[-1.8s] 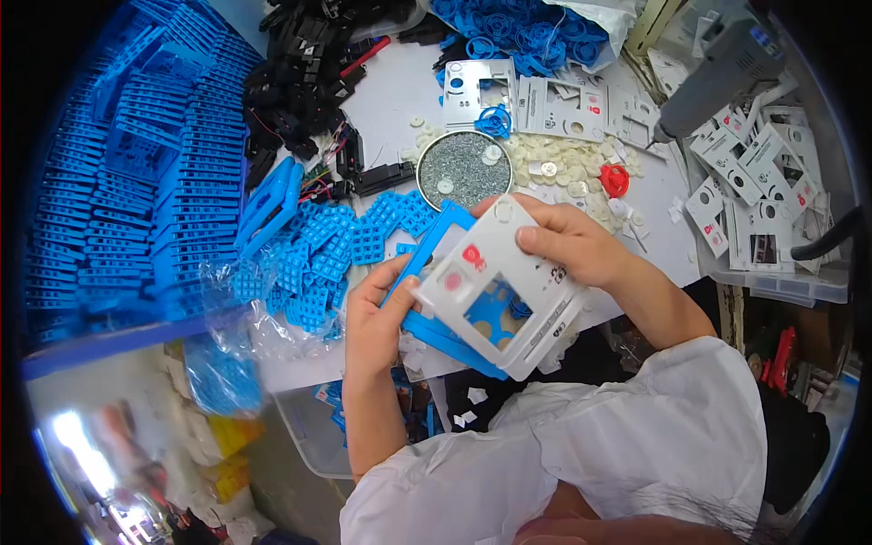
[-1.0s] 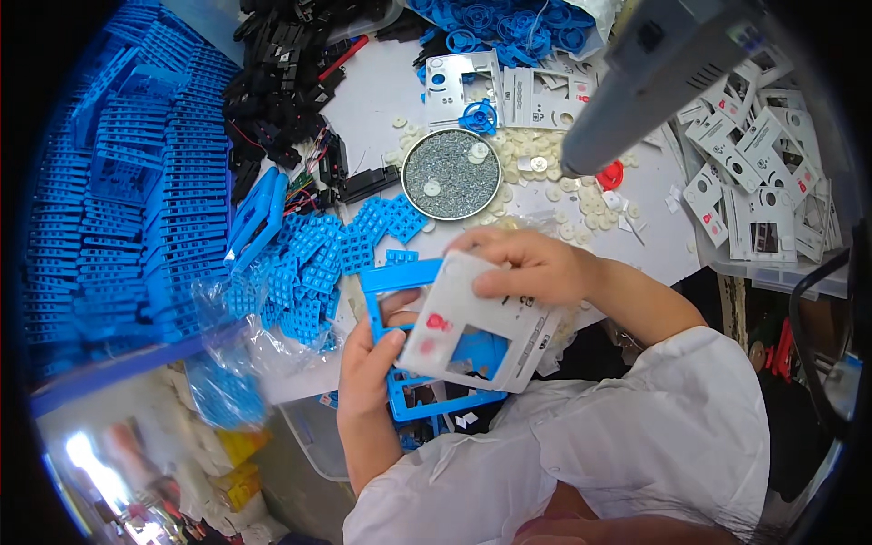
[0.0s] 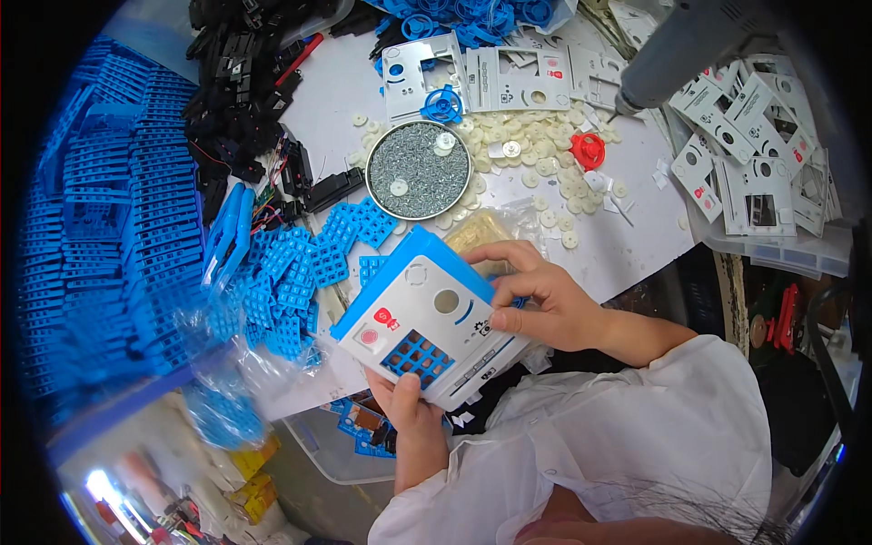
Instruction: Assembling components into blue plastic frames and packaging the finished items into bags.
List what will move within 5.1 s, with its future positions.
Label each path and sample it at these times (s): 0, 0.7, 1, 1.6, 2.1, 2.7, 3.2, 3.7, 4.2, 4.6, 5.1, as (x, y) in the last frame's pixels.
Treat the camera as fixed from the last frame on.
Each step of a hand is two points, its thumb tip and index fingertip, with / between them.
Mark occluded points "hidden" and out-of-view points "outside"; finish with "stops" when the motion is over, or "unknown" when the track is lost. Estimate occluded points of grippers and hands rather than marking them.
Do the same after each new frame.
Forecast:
white printed faceplate: (433, 331) (443, 336) (441, 337) (440, 338) (433, 336) (442, 354) (422, 332) (418, 327) (412, 320) (400, 336) (391, 339)
blue plastic frame: (424, 311) (427, 312) (427, 312) (429, 311) (426, 311) (431, 331) (418, 312) (415, 303) (415, 293) (409, 298) (400, 306)
left hand: (404, 373)/(381, 320) (410, 366)/(388, 320) (410, 367)/(388, 320) (381, 366)/(378, 323) (392, 365)/(378, 335) (381, 371)/(384, 340) (396, 366)/(373, 336) (380, 361)/(369, 334) (376, 352)/(374, 325) (382, 355)/(368, 324) (457, 374)/(354, 324)
right hand: (491, 329)/(495, 325) (501, 333)/(505, 333) (497, 330)/(508, 331) (492, 329)/(476, 287) (502, 344)/(476, 291) (513, 363)/(487, 303) (505, 373)/(470, 280) (510, 374)/(472, 264) (506, 363)/(462, 271) (498, 372)/(452, 290) (491, 372)/(461, 300)

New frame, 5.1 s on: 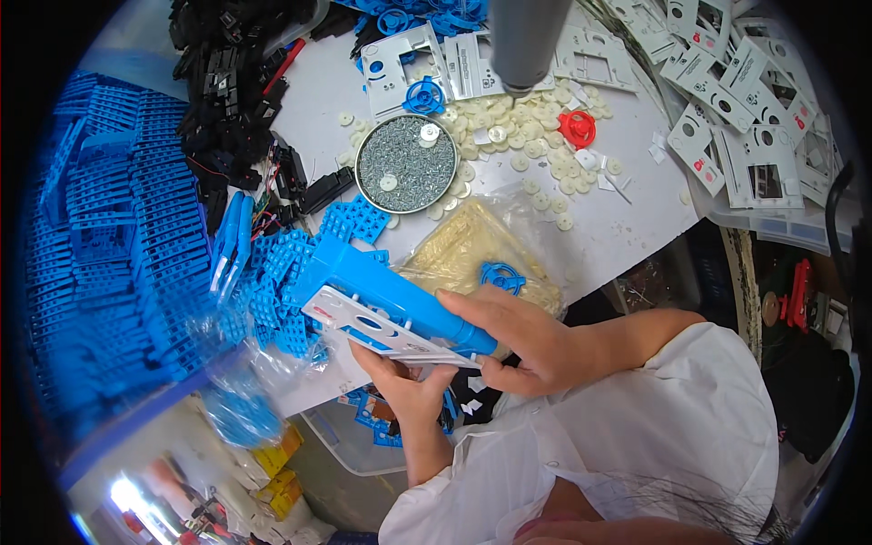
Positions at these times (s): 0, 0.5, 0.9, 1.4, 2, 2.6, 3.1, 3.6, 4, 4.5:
white printed faceplate: (386, 332) (380, 340) (371, 337) (369, 339) (363, 348) (410, 348) (448, 348) (464, 276) (459, 276) (446, 259)
blue plastic frame: (392, 300) (385, 308) (381, 302) (374, 304) (367, 318) (349, 364) (458, 353) (472, 281) (469, 282) (477, 285)
left hand: (454, 364)/(355, 318) (449, 369)/(348, 327) (460, 360)/(337, 324) (460, 357)/(333, 330) (466, 360)/(334, 328) (454, 358)/(353, 342) (421, 356)/(402, 324) (440, 315)/(391, 279) (433, 314)/(395, 282) (478, 335)/(472, 301)
right hand: (484, 361)/(443, 292) (484, 365)/(437, 305) (480, 359)/(442, 299) (479, 355)/(440, 301) (479, 351)/(440, 313) (461, 381)/(417, 352) (508, 323)/(488, 277) (515, 299)/(495, 228) (510, 301)/(493, 239) (525, 237)/(512, 205)

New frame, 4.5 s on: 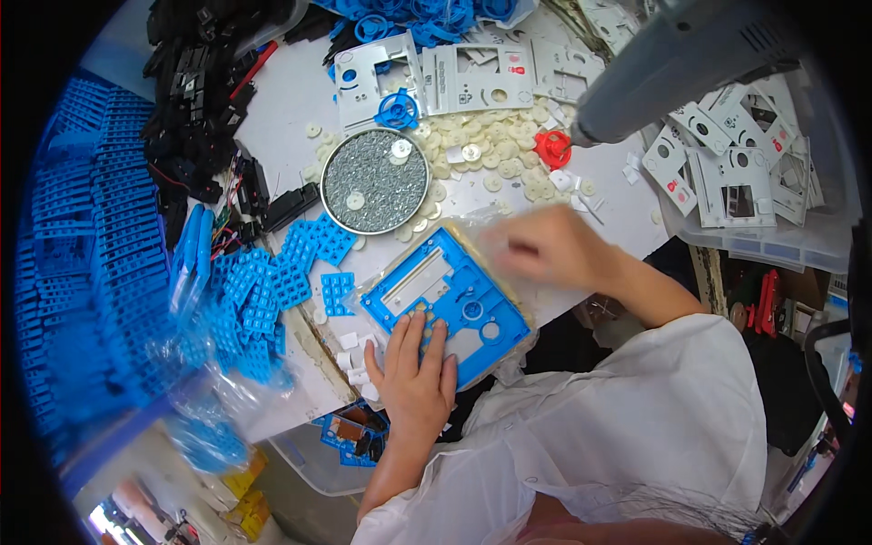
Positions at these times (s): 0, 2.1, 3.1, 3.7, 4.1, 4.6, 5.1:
gray electric screwdriver: (674, 65) (674, 65) (674, 65) (674, 65) (674, 65) (674, 65) (605, 51)
left hand: (447, 359)/(441, 325) (470, 355)/(473, 317) (478, 357)/(472, 326) (472, 349)/(475, 324) (460, 354)/(470, 323) (466, 348)/(477, 320) (377, 183)/(373, 181)
right hand: (497, 260)/(484, 227) (481, 300)/(470, 289) (513, 313)/(495, 301) (502, 332)/(483, 308) (508, 328)/(486, 308) (567, 162)/(609, 75) (501, 119)/(479, 34)

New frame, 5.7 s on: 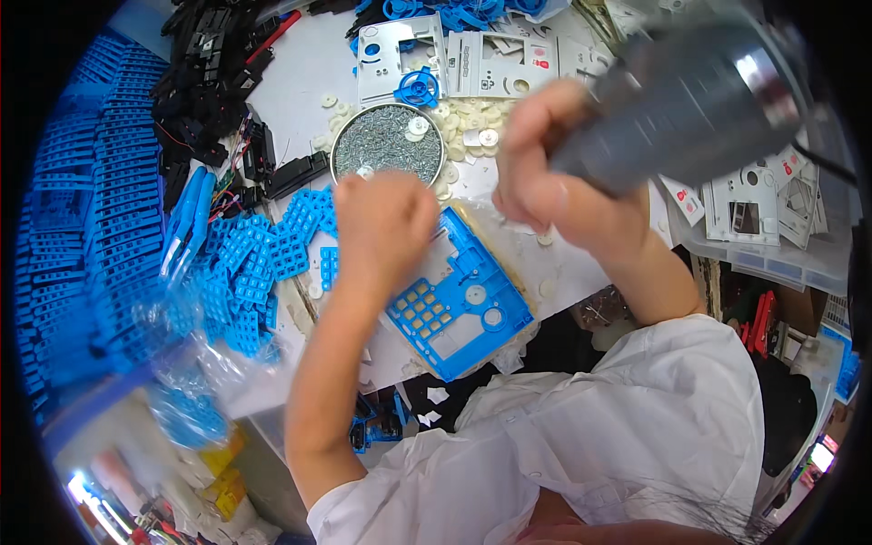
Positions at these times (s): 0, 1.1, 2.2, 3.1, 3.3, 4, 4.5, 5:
gray electric screwdriver: (668, 116) (654, 282) (562, 371) outside stops
blue keypad button grid: hidden hidden hidden (240, 291) (243, 298) (416, 313) stops
left hand: (432, 197)/(415, 214) (473, 333)/(464, 307) (464, 334)/(470, 317) (255, 299)/(245, 285) (249, 309)/(242, 291) (363, 357)/(332, 339) (411, 360)/(416, 351) (428, 360)/(429, 344)
right hand: (511, 201)/(490, 127) (517, 347)/(507, 304) (473, 353)/(490, 338) (668, 185)/(765, 142) (644, 217)/(710, 162) (422, 328)/(387, 300) (421, 328)/(406, 310) (438, 321)/(405, 296)

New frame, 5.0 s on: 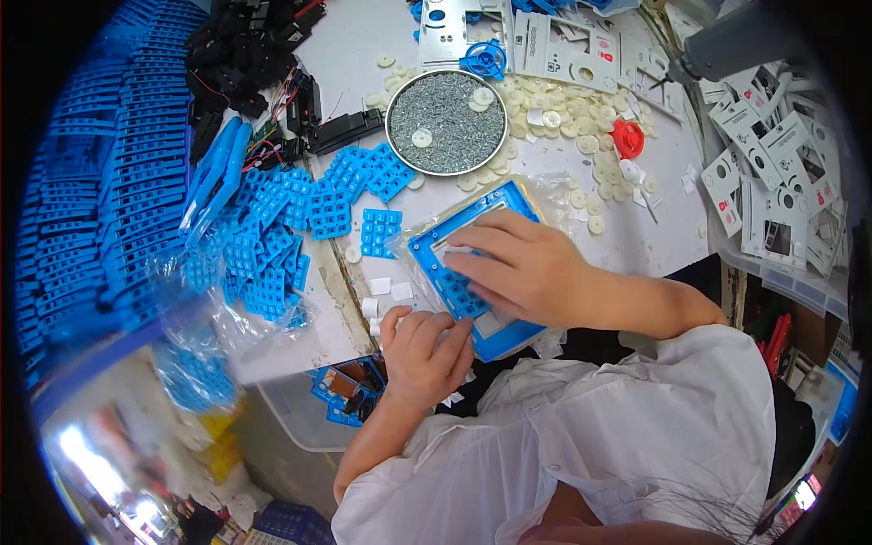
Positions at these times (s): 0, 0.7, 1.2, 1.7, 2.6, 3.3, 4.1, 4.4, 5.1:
brown and green wired circuit board: hidden hidden (287, 114) (263, 148) (378, 194) (366, 251) (392, 305) (377, 300) (342, 278)
brown wired circuit board: hidden hidden (206, 165) (244, 149) (329, 124) stops
left hand: (465, 338)/(469, 321) (372, 261)/(360, 243) (169, 133)/(176, 130) (220, 148)/(226, 135) (374, 230)/(384, 206) (353, 280)/(352, 243) (354, 377)/(327, 287) (339, 323)/(344, 268) (331, 311)/(347, 273)
right hand: (484, 297)/(456, 267) (529, 361)/(497, 299) (529, 329)/(510, 284) (266, 198)/(254, 109) (402, 179)/(319, 130) (455, 256)/(415, 202) (411, 270)/(397, 271) (395, 247)/(365, 233) (472, 208)/(427, 169)

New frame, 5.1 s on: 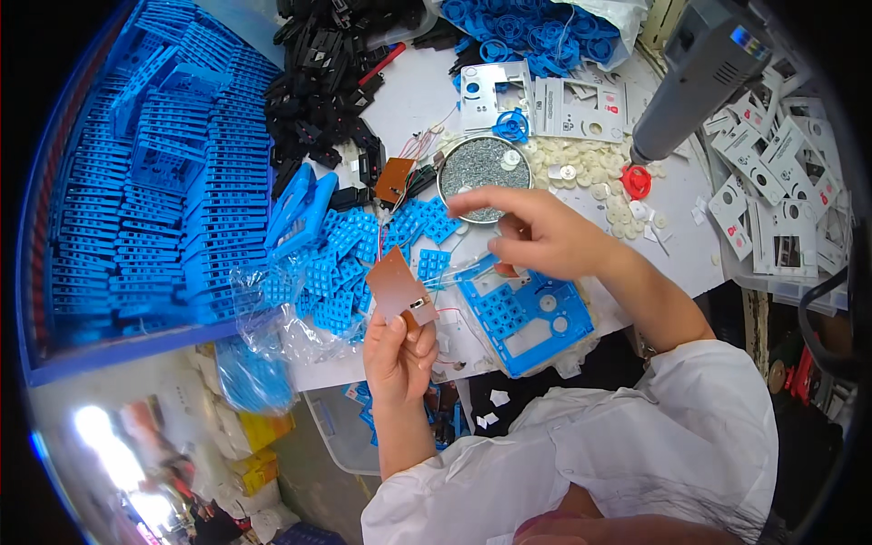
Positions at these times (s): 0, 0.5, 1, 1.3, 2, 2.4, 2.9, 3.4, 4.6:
brown and green wired circuit board: (401, 292) (396, 295) (390, 298) (363, 304) (518, 330) (550, 364) (534, 361) (509, 345) (511, 313)
left hand: (389, 317)/(404, 291) (390, 320)/(396, 294) (378, 321)/(386, 285) (365, 321)/(361, 291) (511, 346)/(511, 320) (528, 378)/(533, 361) (523, 370)/(528, 354) (506, 359)/(510, 336) (518, 390)/(537, 352)
right hand: (495, 245)/(462, 216) (500, 284)/(497, 265) (453, 314)/(451, 311) (522, 323)/(490, 319) (558, 363)/(526, 306) (574, 377)/(540, 349) (561, 344)/(550, 329) (586, 363)/(573, 351) (514, 305)/(517, 292)

